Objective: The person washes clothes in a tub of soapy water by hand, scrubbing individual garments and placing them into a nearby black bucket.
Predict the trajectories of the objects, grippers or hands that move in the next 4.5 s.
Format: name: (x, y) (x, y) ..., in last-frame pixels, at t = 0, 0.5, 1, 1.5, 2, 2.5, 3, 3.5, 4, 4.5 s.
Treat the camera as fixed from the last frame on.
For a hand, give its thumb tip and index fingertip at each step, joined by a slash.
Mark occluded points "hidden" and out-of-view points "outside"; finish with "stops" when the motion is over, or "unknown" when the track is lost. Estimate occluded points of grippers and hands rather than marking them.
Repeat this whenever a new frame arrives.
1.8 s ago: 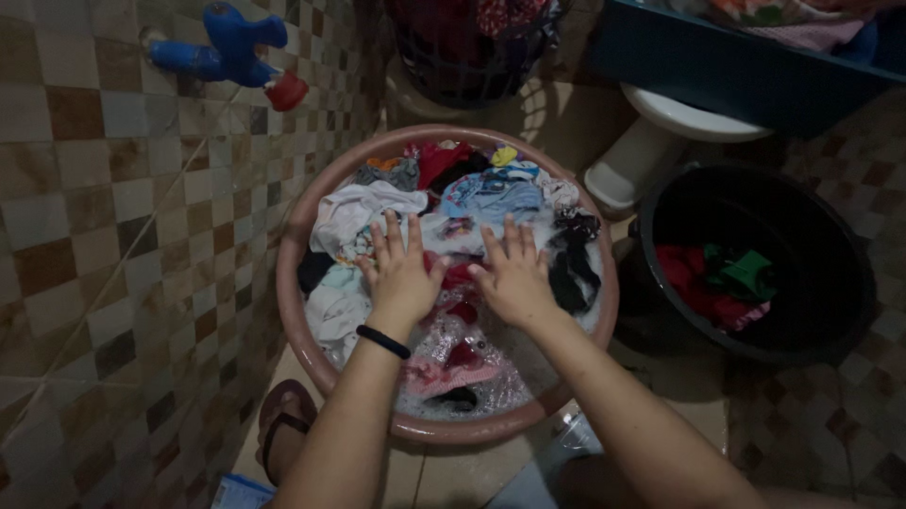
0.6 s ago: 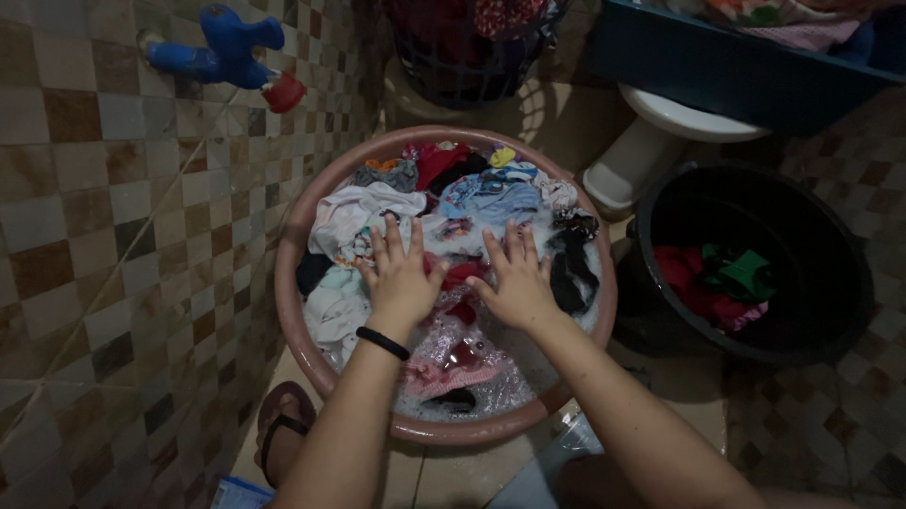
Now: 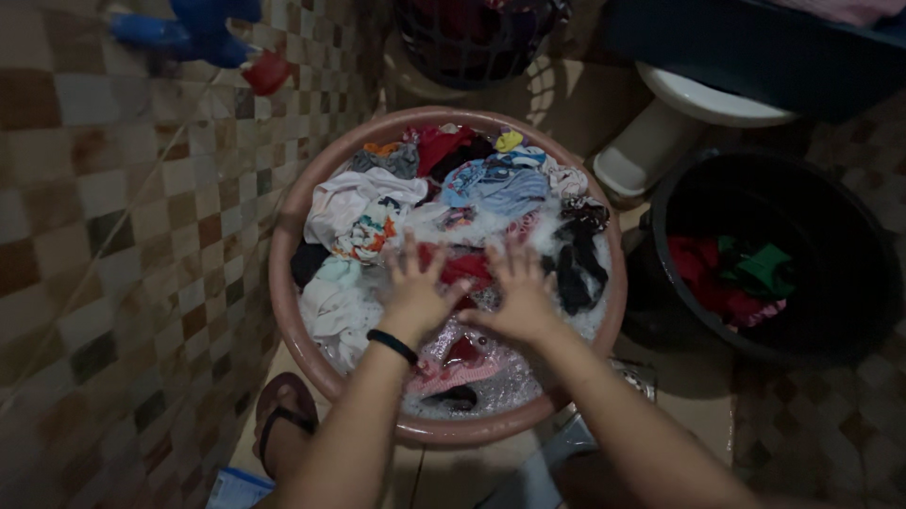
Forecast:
red garment: (462, 269) (474, 312) (474, 306) (474, 240) (488, 263) (496, 242) (489, 234) (467, 280) (469, 260) (492, 232)
left hand: (472, 285)/(447, 238) (451, 322)/(452, 315) (462, 286)/(459, 272) (420, 206)/(415, 193) (482, 278)/(470, 256) (480, 229)/(483, 235) (447, 205)/(486, 203) (474, 234)/(483, 241) (462, 304)/(459, 290) (482, 179)/(490, 193)
right hand: (459, 323)/(488, 241) (477, 332)/(476, 294) (482, 287)/(487, 285) (548, 212)/(548, 200) (478, 321)/(491, 281) (481, 272)/(506, 204) (481, 206)/(486, 195) (466, 257)/(473, 261) (488, 313)/(496, 278) (481, 268)/(484, 241)

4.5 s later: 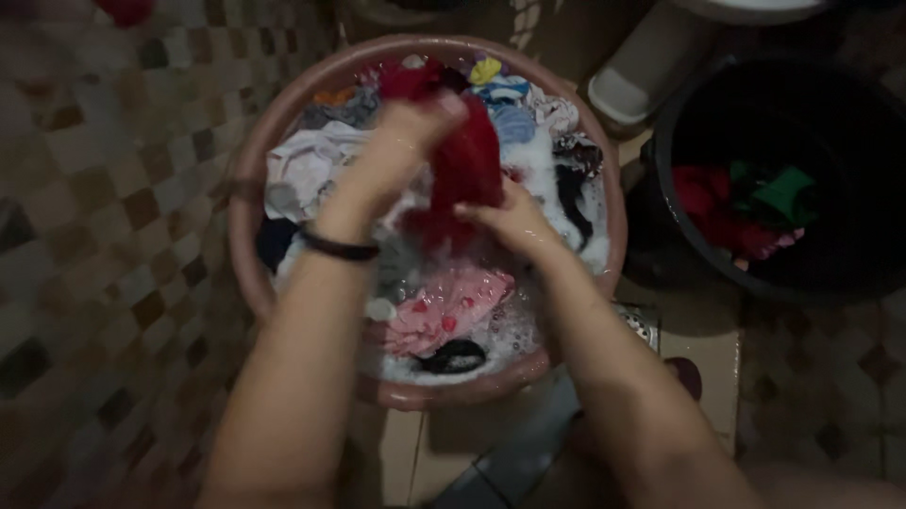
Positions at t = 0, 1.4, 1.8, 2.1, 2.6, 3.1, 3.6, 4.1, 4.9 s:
red garment: (462, 170) (432, 214) (464, 186) (461, 190) (447, 228) (424, 216) (483, 168) (460, 169) (464, 224)
left hand: (447, 106)/(460, 122) (465, 235)/(455, 224) (445, 154)/(447, 170) (426, 154)/(450, 159) (440, 168)/(442, 189) (470, 247)/(455, 243) (477, 250)/(479, 223) (411, 132)/(418, 123) (450, 191)/(459, 192)
right hand: (460, 211)/(463, 180) (469, 242)/(472, 211) (460, 222)/(463, 189) (491, 136)/(481, 128) (431, 217)/(434, 224) (469, 246)/(465, 224) (497, 124)/(487, 115) (517, 155)/(504, 136) (484, 202)/(490, 200)

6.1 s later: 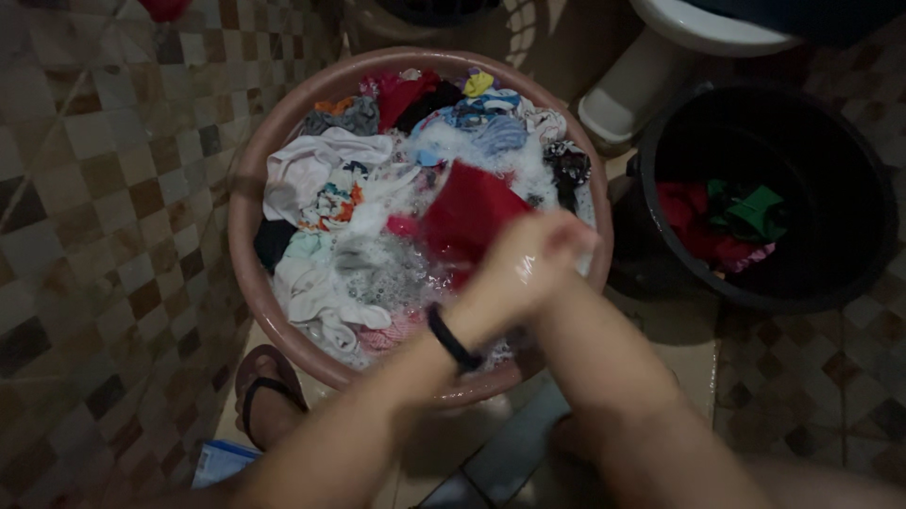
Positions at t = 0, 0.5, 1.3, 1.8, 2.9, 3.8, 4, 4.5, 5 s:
red garment: (474, 215) (468, 177) (464, 192) (462, 201) (458, 236) (463, 260) (465, 237) (430, 145) (448, 185)
left hand: (570, 244)/(572, 240) (418, 212)/(408, 201) (456, 242)/(456, 228) (559, 197)/(542, 196) (456, 247)/(451, 243) (458, 254)/(459, 244) (463, 263)/(460, 246) (409, 62)/(409, 48) (437, 137)/(446, 149)
right hand: (482, 222)/(499, 215) (526, 105)/(513, 90) (474, 265)/(474, 255) (502, 169)/(483, 170) (466, 274)/(469, 269) (470, 256)/(473, 251) (472, 267)/(475, 257) (464, 202)/(464, 181) (427, 234)/(478, 157)

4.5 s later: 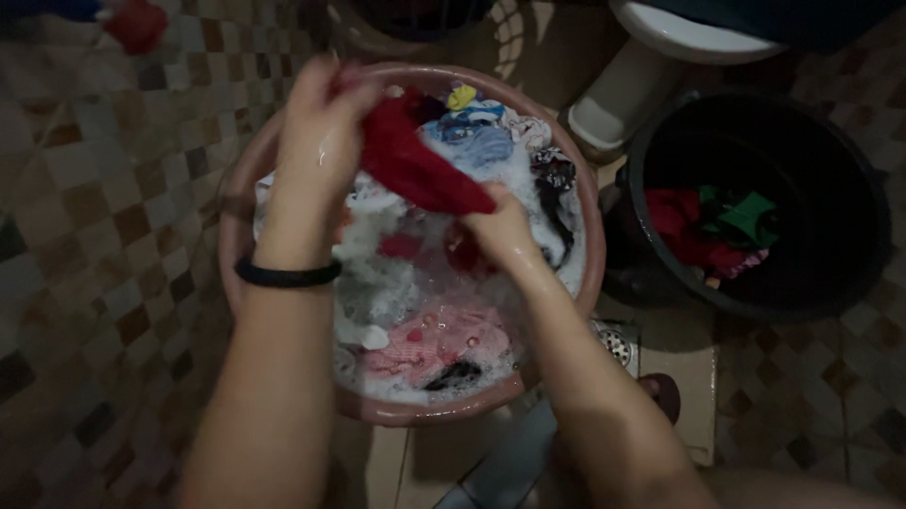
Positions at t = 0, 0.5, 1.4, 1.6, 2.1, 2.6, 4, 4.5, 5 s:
red garment: (418, 167) (438, 205) (727, 190) (682, 219) hidden hidden hidden hidden hidden
black garment: (556, 223) (556, 223) (556, 223) (485, 223) (484, 207) (482, 181) (457, 245) (463, 199) (464, 218)
left hand: (389, 91)/(389, 77) (424, 160)/(434, 171) (489, 237)/(491, 229) (447, 226)/(453, 219) (427, 267)/(422, 262) (410, 195)/(435, 188) (450, 274)/(443, 271) (399, 154)/(435, 162) (450, 201)/(456, 215)
right hand: (453, 222)/(453, 201) (415, 255)/(462, 180) (602, 177)/(597, 147) (502, 248)/(529, 205) (448, 313)/(449, 290) (556, 152)/(533, 142) (462, 293)/(471, 275) (491, 190)/(487, 169) (448, 210)/(463, 202)

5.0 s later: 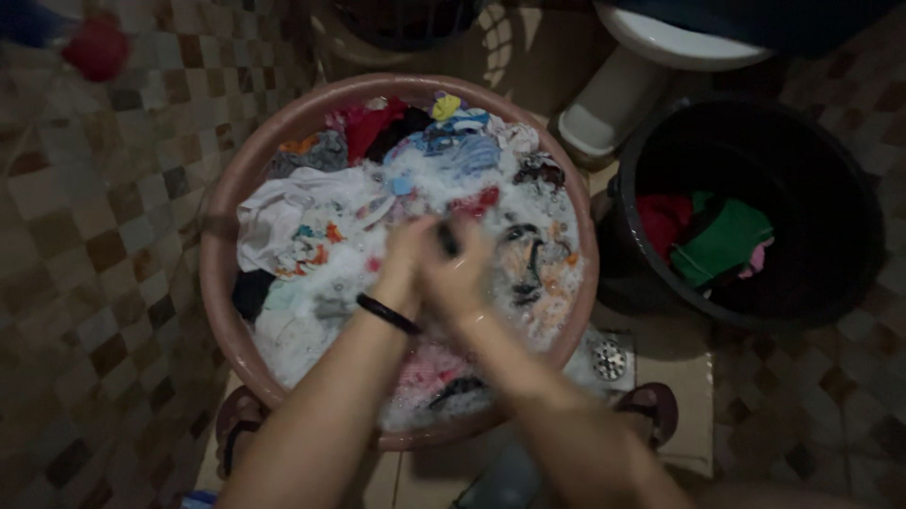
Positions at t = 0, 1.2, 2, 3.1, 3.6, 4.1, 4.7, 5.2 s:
black garment: (447, 238) (465, 217) (447, 236) (432, 199) (440, 208) (474, 191) (668, 206) hidden
dark red garment: (478, 202) (478, 202) (478, 202) (478, 202) (478, 202) (478, 202) (478, 202) (427, 248)
left hand: (437, 212)/(443, 226) (368, 144)/(419, 159) (410, 211)/(410, 208) (389, 155)/(398, 161) (416, 148)/(423, 158) (493, 197)/(481, 198) (453, 259)/(444, 236) (437, 285)/(439, 280)
right hand: (433, 225)/(449, 216) (484, 244)/(479, 197) (480, 212)/(502, 202) (458, 226)/(487, 167) (412, 252)/(464, 203) (439, 259)/(442, 228) (595, 186)/(569, 180) (452, 278)/(452, 274)

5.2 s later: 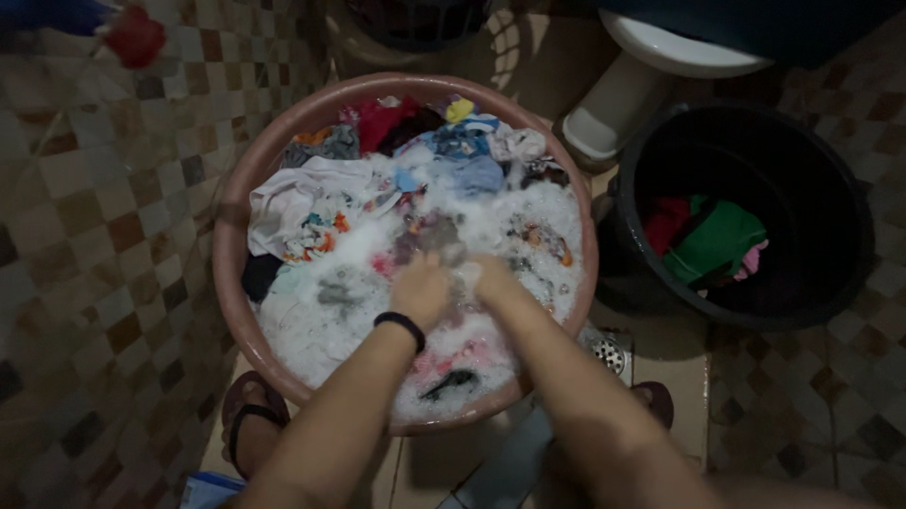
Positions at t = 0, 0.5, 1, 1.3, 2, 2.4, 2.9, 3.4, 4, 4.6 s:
dark red garment: (436, 240) (475, 185) (441, 223) (438, 249) (415, 187) (453, 219) (450, 243) (444, 279) (485, 176) (474, 229)
left hand: (443, 279)/(445, 275) (457, 204)/(459, 178) (406, 196)/(406, 205) (449, 273)/(445, 256) (350, 118)/(375, 120) (434, 188)/(448, 195) (424, 195)/(429, 207) (443, 271)/(444, 274) (449, 238)/(457, 218) (424, 188)/(427, 194)
right hand: (457, 274)/(457, 270) (493, 149)/(489, 144) (566, 186)/(557, 199) (450, 282)/(458, 237) (466, 198)/(458, 161) (439, 153)/(444, 169) (480, 209)/(498, 204) (437, 286)/(445, 270) (519, 79)/(502, 91) (495, 158)/(500, 153)

